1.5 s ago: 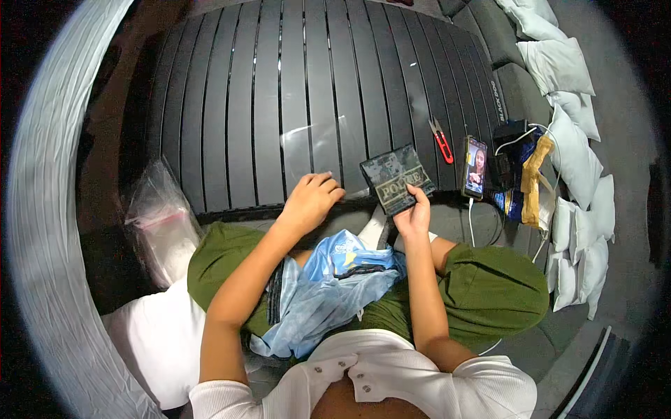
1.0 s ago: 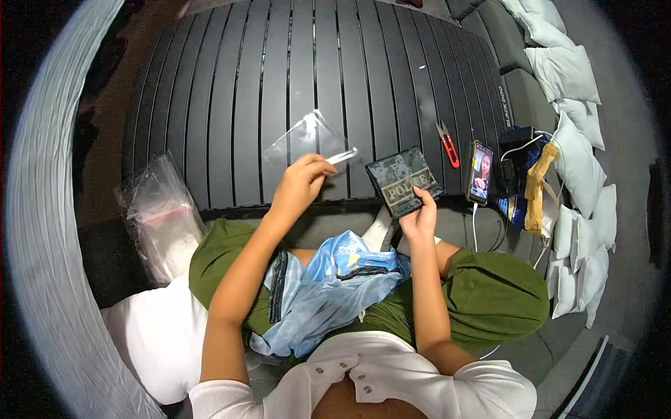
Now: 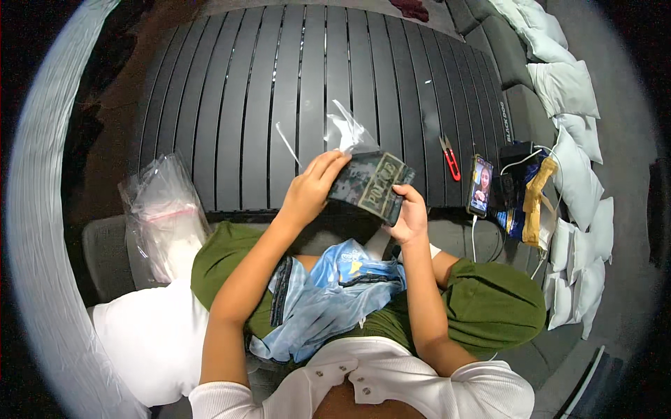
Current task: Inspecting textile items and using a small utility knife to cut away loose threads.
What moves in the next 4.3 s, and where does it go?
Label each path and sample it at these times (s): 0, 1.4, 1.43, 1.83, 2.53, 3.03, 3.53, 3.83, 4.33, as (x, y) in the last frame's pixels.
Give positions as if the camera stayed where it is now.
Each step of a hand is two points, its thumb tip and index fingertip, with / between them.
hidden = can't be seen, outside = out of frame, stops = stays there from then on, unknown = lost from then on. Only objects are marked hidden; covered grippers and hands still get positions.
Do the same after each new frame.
folded dark camouflage POLICE cloth: (371, 185) (370, 168) (370, 168) (363, 160) (358, 151) (332, 162) (333, 162) (334, 162) (327, 161)
small clear self-seal plastic bag: (325, 141) (353, 153) (354, 153) (354, 150) (348, 143) (321, 152) (329, 158) (334, 162) (327, 161)
left hand: (329, 179)/(345, 158) (360, 206)/(366, 167) (360, 205)/(365, 166) (362, 208)/(367, 169) (334, 185)/(327, 155) (284, 143)/(296, 125) (300, 147)/(317, 140) (305, 154)/(316, 146) (306, 159)/(314, 146)
right hand: (395, 186)/(376, 176) (384, 179)/(371, 160) (384, 179)/(372, 160) (382, 172)/(370, 160) (385, 166)/(367, 148) (355, 179)/(338, 159) stops

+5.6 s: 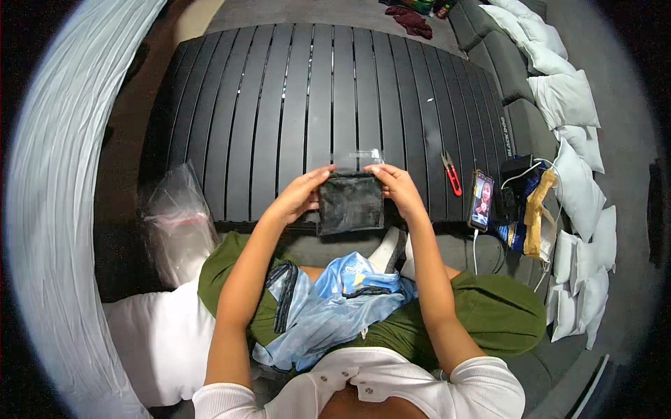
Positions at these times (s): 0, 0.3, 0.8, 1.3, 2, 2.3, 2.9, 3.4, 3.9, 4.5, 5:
small clear self-seal plastic bag: (350, 196) (350, 196) (344, 205) (339, 207) (343, 195) stops
thin clear adhesive backing strip: (354, 155) (353, 158) hidden hidden (395, 143) (461, 145) hidden hidden hidden hidden hidden
left hand: (330, 177)/(336, 169) (322, 165)/(331, 164) (315, 163)/(323, 164) (318, 169)/(321, 165) (306, 164)/(314, 163) (307, 161)/(308, 157) (321, 181)/(301, 145) (313, 186)/(293, 150) (311, 179)/(294, 151) (311, 184)/(294, 152) (317, 180)/(312, 155)
right hand: (376, 168)/(367, 171) (380, 161)/(371, 164) (335, 166)/(336, 161) (323, 160)/(325, 157) (427, 132)/(421, 131) (464, 163)/(459, 167) (347, 232)/(345, 230) (407, 217)/(400, 222) (483, 166)/(470, 183) (346, 232)/(344, 229) (353, 235)/(354, 233)

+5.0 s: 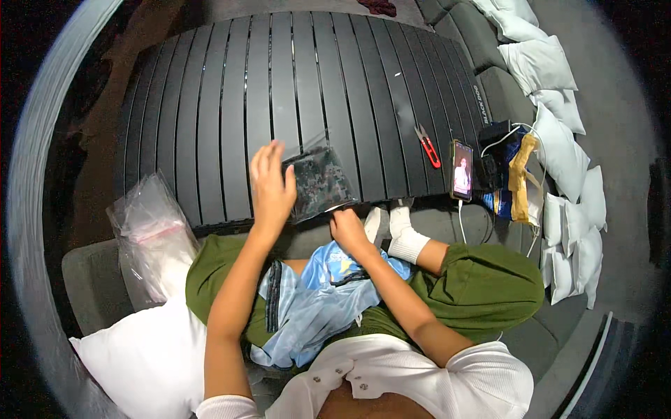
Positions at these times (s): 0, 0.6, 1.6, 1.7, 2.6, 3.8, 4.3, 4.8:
folded dark camouflage POLICE cloth: (320, 183) (320, 183) (315, 182) (316, 182) (337, 200) (326, 175) stops
small clear self-seal plastic bag: (319, 179) (319, 179) (315, 178) (316, 179) (338, 195) (325, 171) stops
left hand: (288, 170)/(280, 145) (315, 178)/(306, 153) (276, 149)/(264, 139) (275, 146)/(270, 144) (299, 144)/(304, 144) (298, 128)/(298, 128) (294, 134)/(296, 133) (292, 147)/(292, 143)
right hand: (334, 221)/(335, 219) (330, 169)/(326, 150) (333, 139)/(342, 128) (329, 138)/(335, 135) (387, 165)/(389, 167) (359, 133)/(355, 130) (362, 140)/(359, 137) (362, 151)/(359, 147)

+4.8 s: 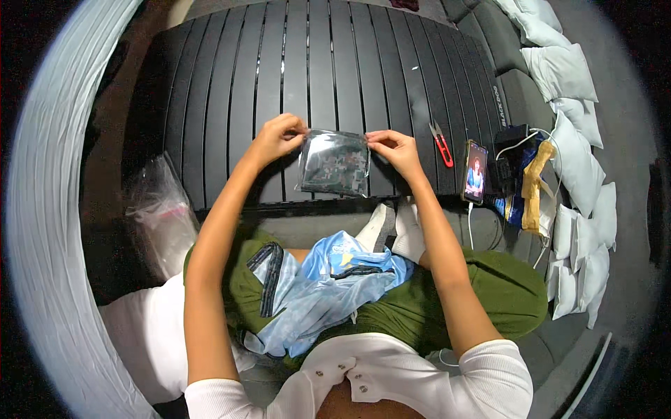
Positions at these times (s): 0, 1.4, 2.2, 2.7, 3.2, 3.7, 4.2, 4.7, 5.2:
folded dark camouflage POLICE cloth: (334, 164) (333, 164) (334, 163) (332, 163) (332, 129) (326, 131) (329, 132) (324, 132) (320, 130)
small clear self-seal plastic bag: (334, 163) (333, 164) (334, 163) (332, 163) (332, 129) (326, 131) (329, 132) (324, 132) (320, 130)
left hand: (302, 135)/(301, 131) (303, 146)/(308, 127) (319, 157)/(310, 131) (299, 140)/(294, 133) (281, 156)/(285, 149) (318, 152)/(302, 116) (322, 133)/(318, 111) (324, 142)/(319, 119) (275, 120)/(269, 103)
right hand: (373, 144)/(371, 140) (383, 151)/(386, 132) (342, 161)/(369, 135) (363, 134)/(370, 131) (399, 158)/(393, 148) (348, 145)/(347, 122) (343, 139)/(344, 116) (330, 135)/(330, 112) (306, 172)/(307, 142)

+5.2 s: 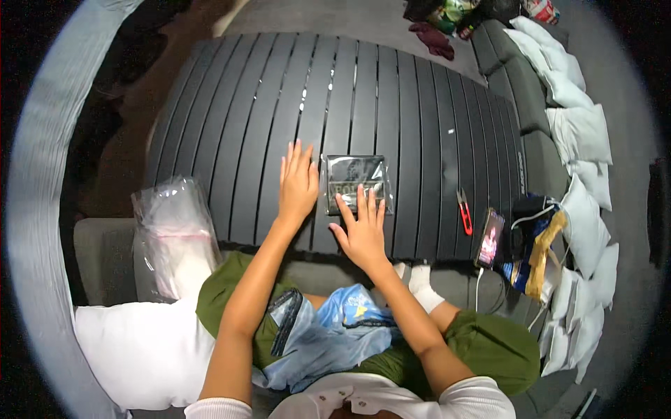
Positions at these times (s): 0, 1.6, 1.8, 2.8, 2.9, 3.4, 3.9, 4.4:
folded dark camouflage POLICE cloth: (355, 184) (308, 39) hidden hidden hidden hidden hidden hidden
small clear self-seal plastic bag: (355, 184) (308, 39) hidden hidden hidden hidden hidden hidden
blue tote bag with yellow handles: (538, 253) (538, 253) (538, 253) (533, 251) (541, 254) (532, 246) (534, 243) (527, 245)
left hand: (313, 166)/(310, 146) (286, 97)/(277, 87) (283, 97)/(277, 88) (512, 276)/(527, 277) (521, 277)/(536, 273) (521, 267)/(520, 264) (513, 275)/(513, 272) (501, 280)/(510, 280)
right hand: (335, 223)/(341, 194) (286, 63)/(293, 54) (293, 76)/(299, 67) (533, 264)/(530, 261) (525, 260)/(521, 256) (523, 251)/(526, 245) (520, 244)/(523, 237) (523, 249)/(527, 243)

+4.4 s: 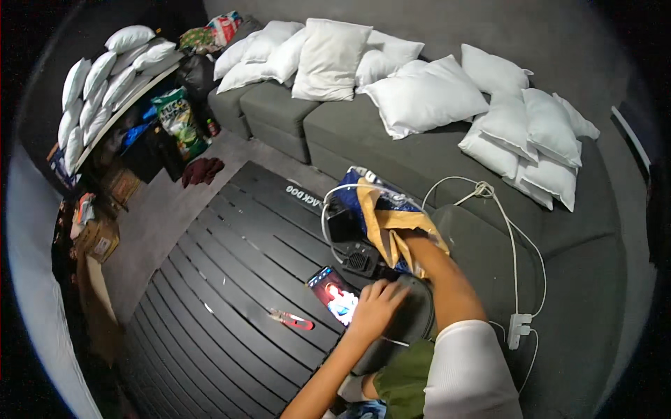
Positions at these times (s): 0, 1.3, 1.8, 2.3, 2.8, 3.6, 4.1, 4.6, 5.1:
blue tote bag with yellow handles: (390, 223) (389, 246) stops
light blue arm sleeves with black trim: hidden (178, 268) (233, 273) stops
light blue arm sleeve with black cuffs: hidden outside outside outside outside (244, 388) (260, 385) (265, 384) (257, 386)
left hand: (391, 305)/(400, 289) outside/(240, 414) outside/(246, 418) outside outside outside/(182, 414) outside outside outside
right hand: (397, 225)/(396, 212) (218, 251)/(224, 250) (262, 269)/(264, 247) (301, 332)/(299, 326) outside (266, 355)/(268, 358) (270, 332)/(276, 337) (265, 323)/(263, 322) (265, 318)/(265, 306)

